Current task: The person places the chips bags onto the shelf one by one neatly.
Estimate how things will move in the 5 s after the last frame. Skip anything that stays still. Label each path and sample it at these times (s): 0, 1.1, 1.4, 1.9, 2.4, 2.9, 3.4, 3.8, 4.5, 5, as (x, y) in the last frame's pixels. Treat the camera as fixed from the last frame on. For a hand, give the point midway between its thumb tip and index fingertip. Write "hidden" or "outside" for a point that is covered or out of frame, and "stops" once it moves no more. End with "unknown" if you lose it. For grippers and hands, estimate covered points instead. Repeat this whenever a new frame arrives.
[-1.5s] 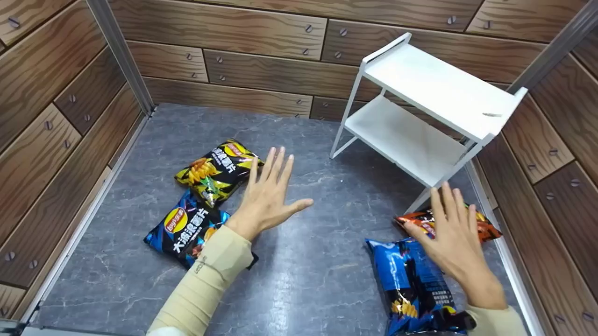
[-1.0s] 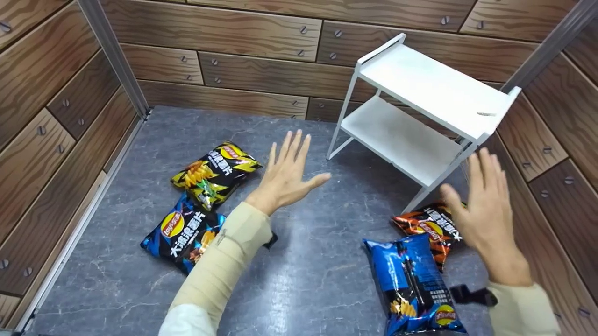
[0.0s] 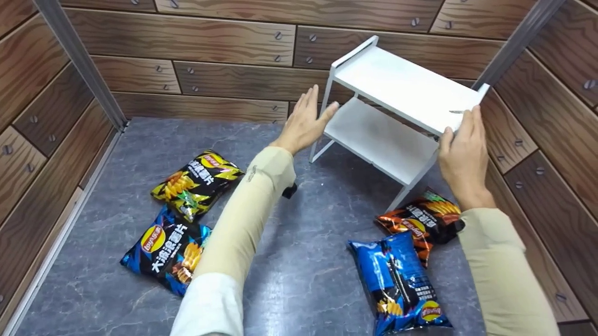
white two-tier shelf: (390, 114) (387, 118) (381, 120) (373, 124) (365, 128) (353, 130) (342, 132) (334, 133) (314, 136) (314, 136)
left hand: (333, 102) (335, 93) (331, 98) (325, 104) (316, 109) (301, 115) (290, 120) (281, 123) (260, 128) (260, 128)
right hand: (461, 124) (463, 126) (462, 126) (458, 126) (451, 124) (439, 123) (429, 122) (420, 120) (399, 120) (399, 119)

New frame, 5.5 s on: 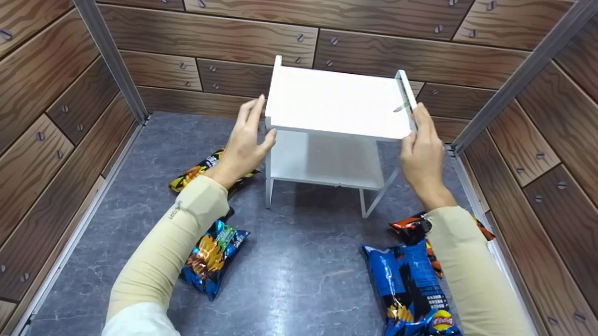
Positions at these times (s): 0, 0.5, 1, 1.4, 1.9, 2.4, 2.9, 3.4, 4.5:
blue chips bag: (412, 290) (412, 290) (412, 290) (412, 290) (412, 290) (410, 288) (409, 286) (408, 275) (390, 235)
left hand: (279, 118) (305, 115) (306, 115) unknown
right hand: (420, 126) (421, 126) (423, 129) (424, 171) (390, 245) (387, 263) (388, 262) (393, 247) (406, 223)

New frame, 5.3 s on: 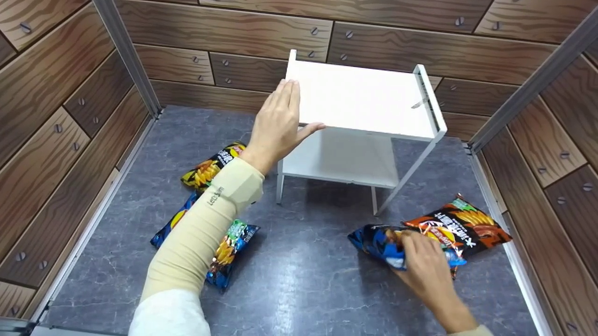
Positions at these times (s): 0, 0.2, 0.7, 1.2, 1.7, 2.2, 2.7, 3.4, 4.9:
blue chips bag: (402, 247) (395, 249) (375, 250) (374, 248) (372, 249) (368, 245) (374, 214) (380, 185) (343, 90)
right hand: (402, 251) (393, 260) (373, 275) (372, 269) (383, 260) (391, 255) (408, 224) (410, 190) (351, 116)

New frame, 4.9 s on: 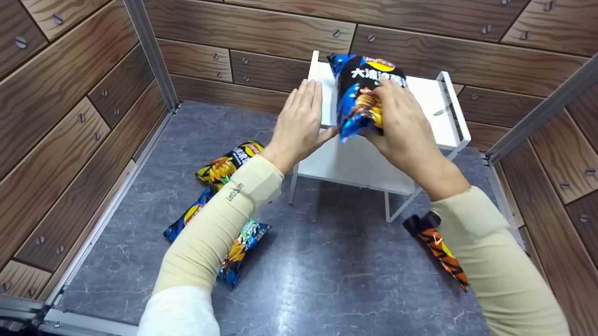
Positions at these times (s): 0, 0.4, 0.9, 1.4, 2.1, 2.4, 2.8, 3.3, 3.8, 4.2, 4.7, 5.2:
blue chips bag: (366, 93) (358, 90) (355, 86) (357, 83) stops
orange chips bag: (444, 250) (444, 250) (444, 250) (444, 250) (444, 250) (444, 250) (444, 250) (444, 250) (444, 250) (444, 250) (444, 250) (476, 246)
left hand: (337, 113) (338, 115) (339, 114) (341, 110) (332, 101) (334, 105) (344, 117) stops
right hand: (373, 120) (362, 117) (357, 114) (349, 111) (349, 112) (350, 109) (371, 106) (421, 121) (502, 145) (506, 185) (497, 227) (488, 253)

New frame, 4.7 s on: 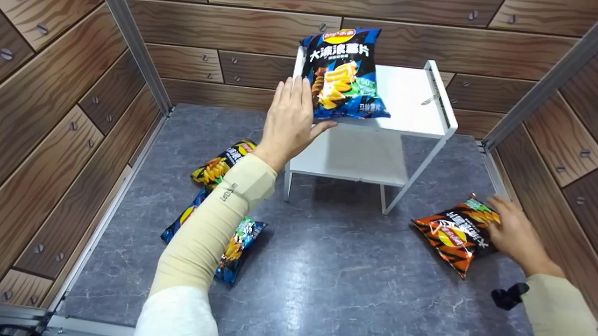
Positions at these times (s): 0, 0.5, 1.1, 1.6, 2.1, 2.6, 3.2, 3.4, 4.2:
orange chips bag: (464, 232) (466, 231) (455, 232) (447, 236) (441, 236) (444, 237) (443, 236) (443, 237) (440, 231)
right hand: (492, 213) (485, 239) (468, 239) (464, 238) (458, 231) (439, 249) (442, 252) (445, 250) (459, 241)

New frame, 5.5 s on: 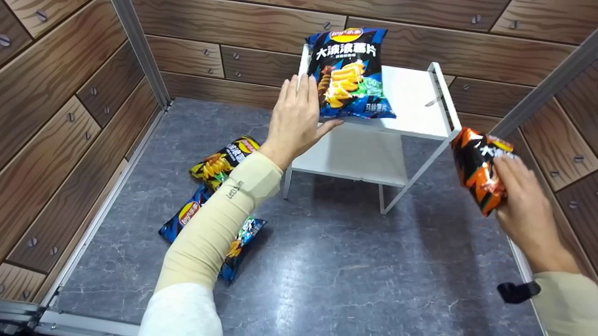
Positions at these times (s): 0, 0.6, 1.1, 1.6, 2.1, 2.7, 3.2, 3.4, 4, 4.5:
orange chips bag: (488, 170) (500, 125) (486, 90) (438, 73) (420, 76) (418, 81) (418, 82) (419, 82) (419, 84) (422, 87)
right hand: (501, 183) (509, 143) (498, 107) (453, 90) (427, 92) (415, 100) (410, 103) (410, 104) (419, 104) (445, 113)

